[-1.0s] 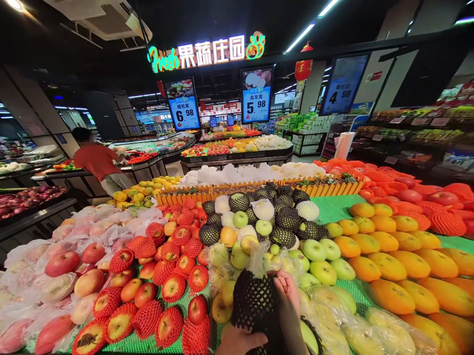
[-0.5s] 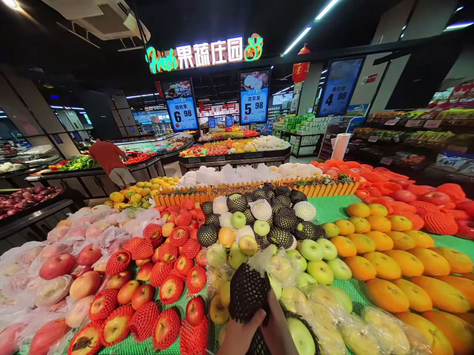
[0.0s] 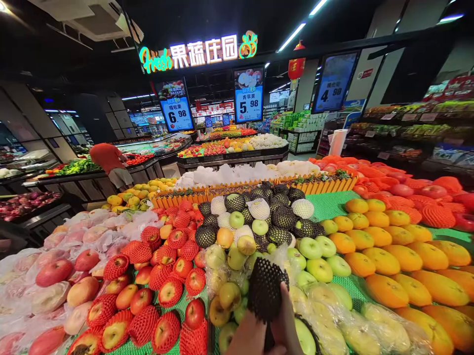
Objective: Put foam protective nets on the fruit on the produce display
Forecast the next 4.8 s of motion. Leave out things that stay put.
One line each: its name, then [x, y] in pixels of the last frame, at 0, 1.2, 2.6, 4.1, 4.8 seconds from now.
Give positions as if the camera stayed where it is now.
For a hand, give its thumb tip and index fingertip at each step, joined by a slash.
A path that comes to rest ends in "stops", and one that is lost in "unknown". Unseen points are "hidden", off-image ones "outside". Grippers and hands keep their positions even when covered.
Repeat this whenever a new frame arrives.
black foam net: [267, 289] [261, 289] [259, 299] [251, 303] [264, 320]
green apple in thin plastic wrap: [267, 286] [262, 284] [259, 293] [251, 303] [264, 320]
left hand: [278, 352]/[272, 319] [245, 288]/[236, 266] [240, 298]/[244, 270] [235, 286]/[243, 284] [244, 295]/[256, 295]
right hand: [284, 281]/[274, 271] [264, 287]/[273, 271] [269, 299]/[266, 276] [266, 294]/[257, 286] [286, 309]/[268, 303]

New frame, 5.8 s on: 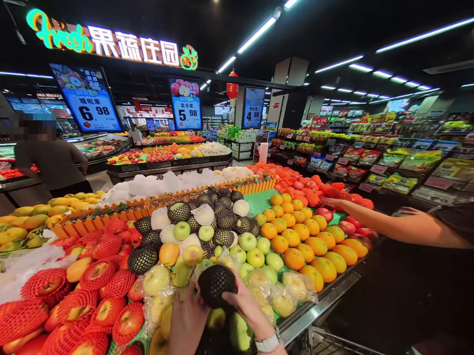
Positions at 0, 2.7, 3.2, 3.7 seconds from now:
black foam net: [217, 285] [212, 250] stops
green apple in thin plastic wrap: [217, 285] [212, 250] stops
black foam net: outside outside outside [279, 310]
left hand: [204, 299]/[199, 291] [187, 303]/[191, 296] [182, 298]/[186, 291] [248, 324]/[249, 303]

